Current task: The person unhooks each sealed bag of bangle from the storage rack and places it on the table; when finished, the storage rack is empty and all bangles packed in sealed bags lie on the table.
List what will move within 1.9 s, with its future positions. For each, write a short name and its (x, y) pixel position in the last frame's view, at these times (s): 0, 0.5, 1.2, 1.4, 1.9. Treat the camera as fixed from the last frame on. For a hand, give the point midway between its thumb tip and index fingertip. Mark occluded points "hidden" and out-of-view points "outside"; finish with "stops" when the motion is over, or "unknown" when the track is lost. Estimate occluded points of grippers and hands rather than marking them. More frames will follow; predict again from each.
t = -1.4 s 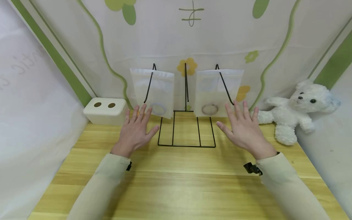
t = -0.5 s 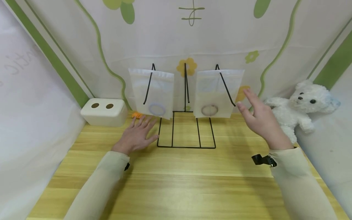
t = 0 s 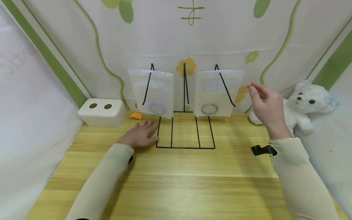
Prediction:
right hand: (252, 84) (252, 79) (243, 76) stops

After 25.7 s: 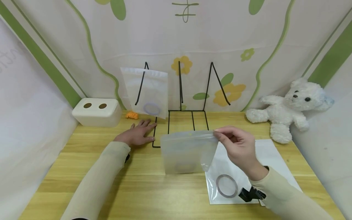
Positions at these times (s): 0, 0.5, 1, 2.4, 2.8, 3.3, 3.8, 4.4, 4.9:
sealed bag with lavender bangle: (188, 152) (183, 151) (182, 159) (182, 168) stops
right hand: (217, 134) (206, 126) (199, 132) (196, 138) (204, 125) (209, 118) (208, 120) (207, 121) unknown

